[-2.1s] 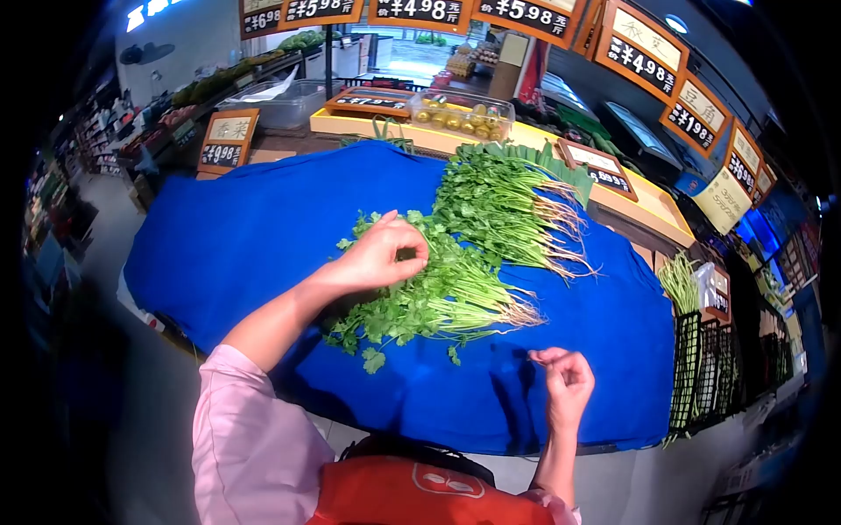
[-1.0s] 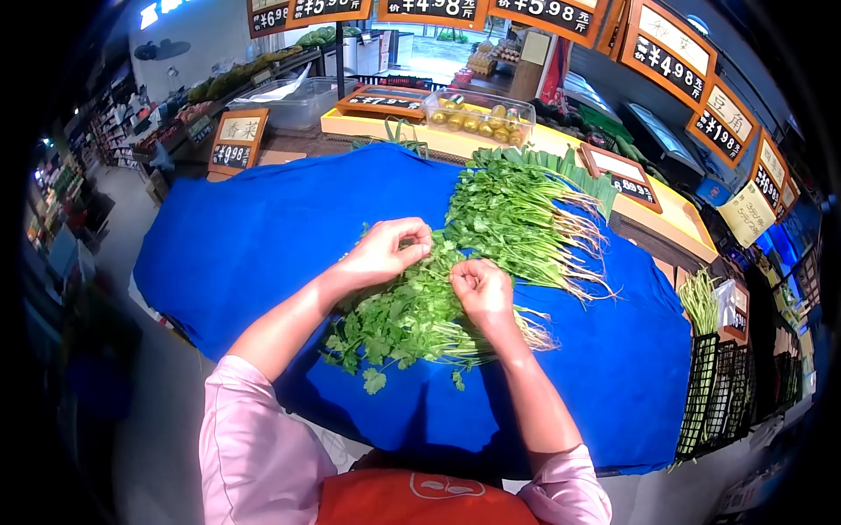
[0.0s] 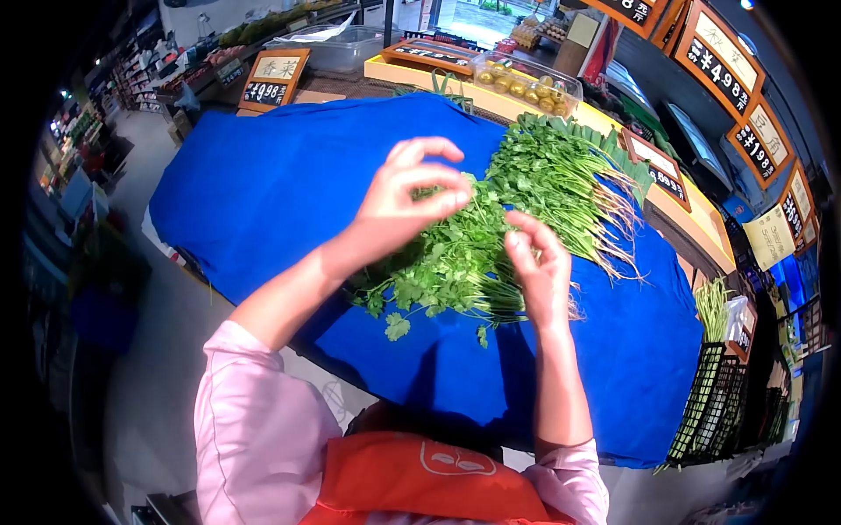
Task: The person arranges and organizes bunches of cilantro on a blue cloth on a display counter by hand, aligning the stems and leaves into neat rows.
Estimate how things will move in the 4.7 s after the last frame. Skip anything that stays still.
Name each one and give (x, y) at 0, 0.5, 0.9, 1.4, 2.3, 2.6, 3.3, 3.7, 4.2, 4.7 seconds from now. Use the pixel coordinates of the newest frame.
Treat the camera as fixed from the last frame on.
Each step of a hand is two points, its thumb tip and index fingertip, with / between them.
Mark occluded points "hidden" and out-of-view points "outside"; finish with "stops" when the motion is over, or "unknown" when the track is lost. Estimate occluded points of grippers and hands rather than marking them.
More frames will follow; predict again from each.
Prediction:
cilantro leaf scraps: hidden (465, 362) (497, 384) hidden hidden (477, 368) (509, 397) hidden hidden hidden
left hand: (461, 201)/(461, 192) (440, 362)/(462, 314) (460, 272)/(461, 266) (452, 309)/(458, 307) (471, 287)/(470, 283) (445, 290)/(445, 282) (412, 318)/(425, 283) (396, 321)/(410, 312) (450, 276)/(458, 244) (413, 315)/(428, 301)
right hand: (504, 235)/(507, 216) (478, 347)/(466, 351) (515, 360)/(510, 372) (483, 310)/(485, 293) (482, 292)/(483, 282) (481, 329)/(461, 326) (519, 364)/(515, 353) (532, 320)/(560, 287) (544, 290)/(563, 263) (529, 321)/(541, 293)

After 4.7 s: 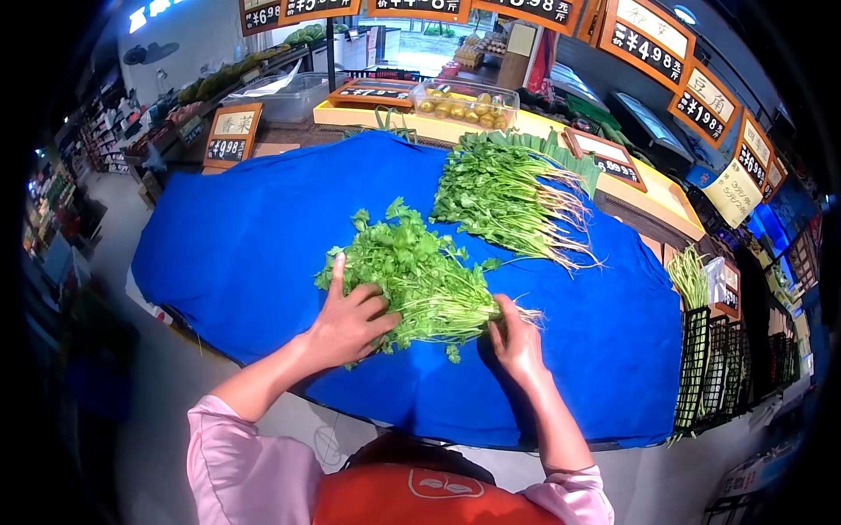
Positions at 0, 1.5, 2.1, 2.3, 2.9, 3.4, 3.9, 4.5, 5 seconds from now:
cilantro bunch with long roots: (507, 209) (507, 209) (507, 209) (509, 199) (432, 165) (412, 134) (488, 171) (515, 197) (515, 197)
left hand: (381, 335)/(391, 320) (529, 260)/(551, 201) (545, 246)/(570, 196) (547, 230)/(561, 212) (424, 123)/(423, 123) (413, 80)/(411, 85) (529, 183)/(525, 184) (495, 179)/(500, 165) (494, 163)/(484, 158)
right hand: (492, 324)/(497, 296) (556, 251)/(565, 248) (586, 262)/(589, 253) (583, 270)/(584, 263) (582, 280)/(583, 275) (550, 223)/(550, 219) (565, 242)/(564, 237) (582, 235)/(586, 224) (565, 195)/(573, 203)

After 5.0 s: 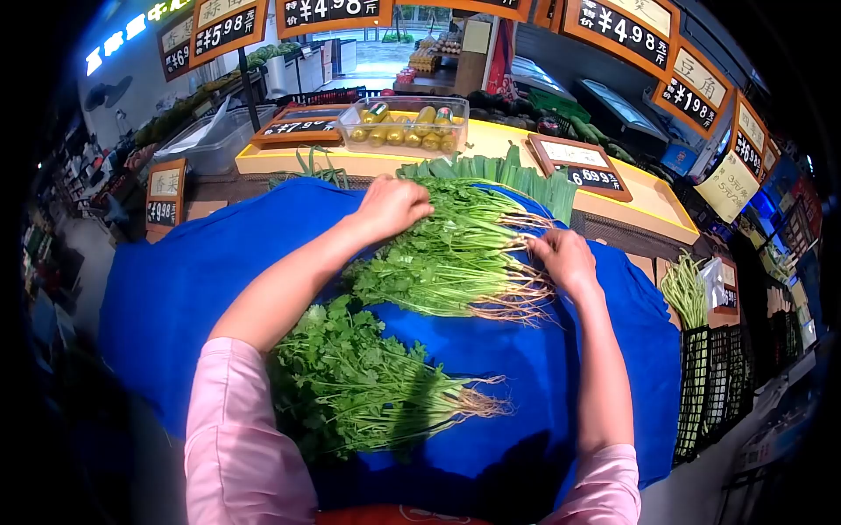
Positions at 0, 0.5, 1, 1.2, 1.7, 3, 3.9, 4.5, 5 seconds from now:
cilantro bunch with long roots: (449, 273) (449, 273) (466, 277) (476, 277) (468, 297) (486, 333) (544, 332) (548, 339) (548, 339)
small cilantro bunch: hidden hidden hidden hidden hidden hidden (547, 288) (527, 258) (513, 261)
left hand: (431, 212)/(419, 206) (436, 266)/(438, 253) (420, 305)/(446, 270) (424, 294)/(461, 265) (494, 315)/(513, 253) (515, 212)/(531, 203) (497, 289)/(500, 240) (486, 246)/(477, 217) (563, 298)/(560, 275)
right hand: (531, 244)/(542, 250) (536, 257)/(545, 242) (520, 314)/(531, 309) (534, 311)/(540, 310) (538, 350)/(548, 307) (616, 472)/(620, 464) (577, 405)/(582, 388) (535, 365)/(532, 343) (578, 342)/(582, 337)

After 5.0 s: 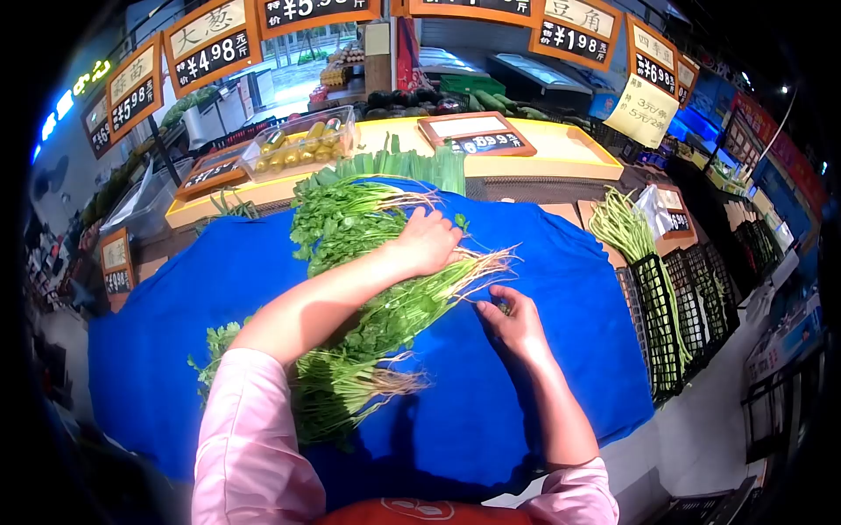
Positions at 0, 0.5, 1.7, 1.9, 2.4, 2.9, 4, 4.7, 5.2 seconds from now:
cilantro bunch with long roots: (414, 304) (393, 294) (386, 307) (380, 309) (351, 307) stops
small cilantro bunch: (374, 239) (343, 243) (355, 246) stops
cilantro leaf scraps: (503, 307) (488, 318) (493, 324) (498, 329) (525, 299) hidden hidden hidden hidden
left hand: (457, 263)/(450, 242) (429, 255)/(428, 237) (352, 347)/(361, 330) (342, 279)/(345, 274) (342, 284)/(349, 269) (336, 280)/(332, 276) (345, 277)/(344, 271) (343, 290)/(343, 283) (338, 288)/(339, 285)
right hand: (483, 301)/(489, 295) (465, 267)/(463, 273) (481, 273)/(482, 277) (487, 288)/(488, 290) (498, 283)/(493, 277) (410, 283)/(409, 274) (440, 289)/(436, 281) (392, 287)/(389, 266) (359, 289)/(356, 280)

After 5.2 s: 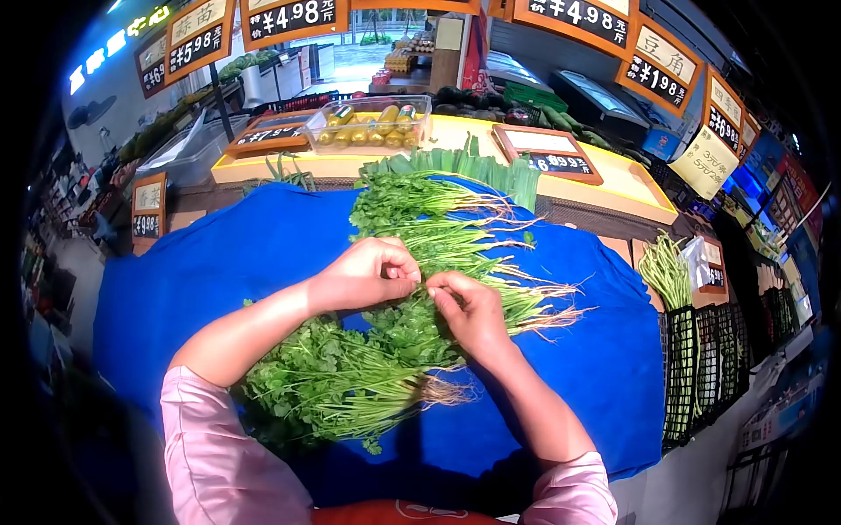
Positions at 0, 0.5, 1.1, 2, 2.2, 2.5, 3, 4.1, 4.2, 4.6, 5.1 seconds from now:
cilantro bunch with long roots: (440, 322) (440, 322) (440, 322) (479, 316) (474, 322) (461, 317) (458, 318) (457, 312) (449, 310) (437, 310) (498, 222)
small cilantro bunch: (440, 244) (440, 244) (440, 244) (420, 239) (420, 250) stops
cilantro leaf scraps: hidden hidden (480, 358) (555, 353) (558, 345) (558, 341) (560, 339) hidden hidden (607, 349) (590, 371)
left hand: (412, 290)/(414, 286) (415, 280)/(417, 273) (463, 333)/(470, 312) (502, 257)/(502, 241) (503, 287)/(520, 238) (409, 234)/(422, 202) (414, 217)/(420, 199) (520, 315)/(524, 293) (520, 312)/(525, 297) (498, 275)/(492, 265) (524, 97)/(511, 109)
right hand: (433, 294)/(431, 284) (432, 279)/(433, 279) (480, 305)/(464, 315) (559, 301)/(553, 323) (563, 288)/(559, 312) (558, 280)/(552, 299) (554, 282)/(554, 297) (563, 286)/(567, 300) (564, 289)/(566, 301) (615, 314)/(608, 323) (593, 339)/(590, 344)

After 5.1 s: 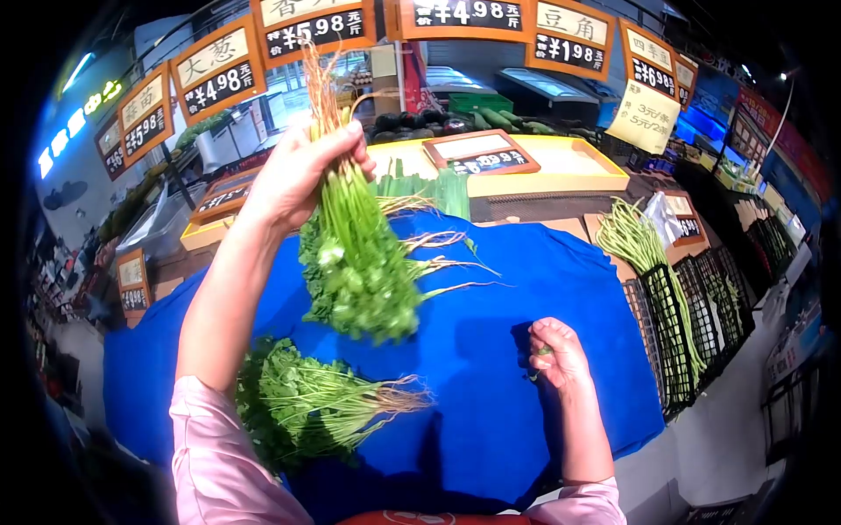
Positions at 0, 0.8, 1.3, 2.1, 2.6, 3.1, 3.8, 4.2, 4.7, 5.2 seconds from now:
cilantro bunch with long roots: (355, 236) (215, 273) (163, 318) (247, 286) (248, 292) (245, 286) (246, 291) (246, 291) (254, 289) (254, 289)
cilantro leaf scraps: (541, 354) (554, 417) (503, 429) (494, 427) (497, 428) (494, 430) (494, 426) (496, 427) (509, 428) (499, 428)
left hand: (359, 124)/(356, 137) (215, 184)/(215, 171) (174, 251)/(169, 239) (226, 258)/(227, 250) (220, 285)/(221, 270) (224, 272)/(221, 264) (226, 279)/(218, 272) (242, 313)/(249, 308) (250, 266)/(253, 265) (251, 259)/(256, 250)
right hand: (537, 323)/(535, 328) (552, 388)/(549, 394) (499, 395)/(497, 402) (496, 399)/(491, 403) (502, 400)/(497, 405) (497, 400)/(494, 402) (501, 401)/(498, 403) (500, 401)/(497, 402) (519, 399)/(517, 402) (502, 401)/(499, 401)

